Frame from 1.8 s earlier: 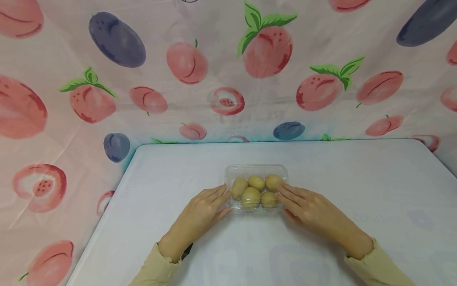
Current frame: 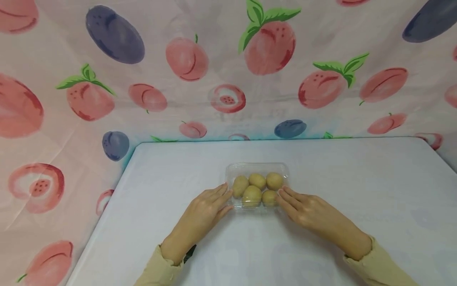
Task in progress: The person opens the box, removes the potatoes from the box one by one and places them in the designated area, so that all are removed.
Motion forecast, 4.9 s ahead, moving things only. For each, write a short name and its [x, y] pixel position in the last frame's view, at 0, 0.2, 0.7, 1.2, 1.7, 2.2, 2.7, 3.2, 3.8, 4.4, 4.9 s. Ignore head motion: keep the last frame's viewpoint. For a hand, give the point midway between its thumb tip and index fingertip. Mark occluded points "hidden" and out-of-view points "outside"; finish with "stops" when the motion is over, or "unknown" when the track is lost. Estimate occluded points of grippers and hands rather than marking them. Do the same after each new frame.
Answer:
left hand: [233, 200] [234, 200] [233, 199] [234, 198] [237, 197] [237, 197] [237, 197] [232, 193] [235, 192] [235, 188] [231, 179]
right hand: [285, 199] [286, 199] [283, 199] [285, 197] [285, 195] [284, 193] [285, 191] [284, 191] [290, 189] [289, 186] [290, 179]

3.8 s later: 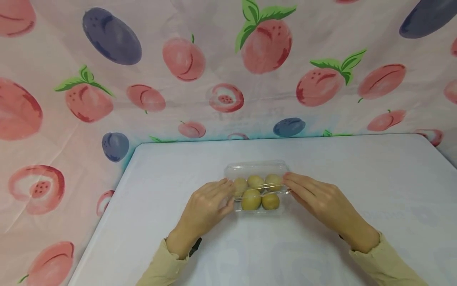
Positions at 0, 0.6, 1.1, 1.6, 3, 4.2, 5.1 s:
left hand: [234, 191] [233, 187] [230, 178] [225, 175] [225, 184] [228, 186] [229, 186]
right hand: [288, 188] [287, 185] [288, 177] [290, 169] [284, 166] [271, 177] [271, 183]

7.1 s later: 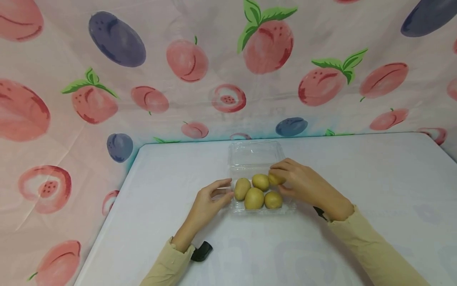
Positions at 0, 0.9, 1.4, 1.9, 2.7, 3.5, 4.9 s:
small yellow potato: [276, 179] [289, 169] [295, 168] [304, 167] [311, 165] [314, 165] [316, 166]
right hand: [276, 180] [288, 171] [294, 170] [302, 169] [309, 168] stops

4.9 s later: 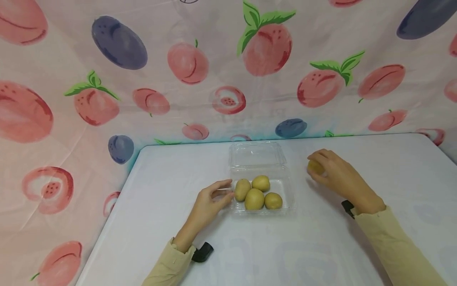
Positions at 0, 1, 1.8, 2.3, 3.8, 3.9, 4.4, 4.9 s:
right hand: [310, 166] [296, 176] [281, 185] [273, 191] [269, 204] [269, 204] [269, 205] [268, 197]

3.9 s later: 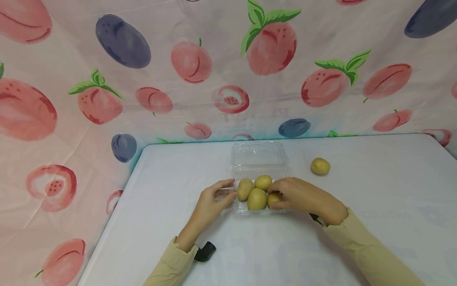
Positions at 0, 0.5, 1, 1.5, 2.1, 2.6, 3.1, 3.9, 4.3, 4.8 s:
small yellow potato: [275, 200] [275, 200] [276, 196] [281, 192] [290, 188] [298, 185] [304, 183] [313, 182] [318, 181] [325, 179]
right hand: [272, 204] [272, 206] [271, 197] [275, 194] [284, 190] [292, 188] [298, 186] [309, 183] [314, 181] [320, 180]

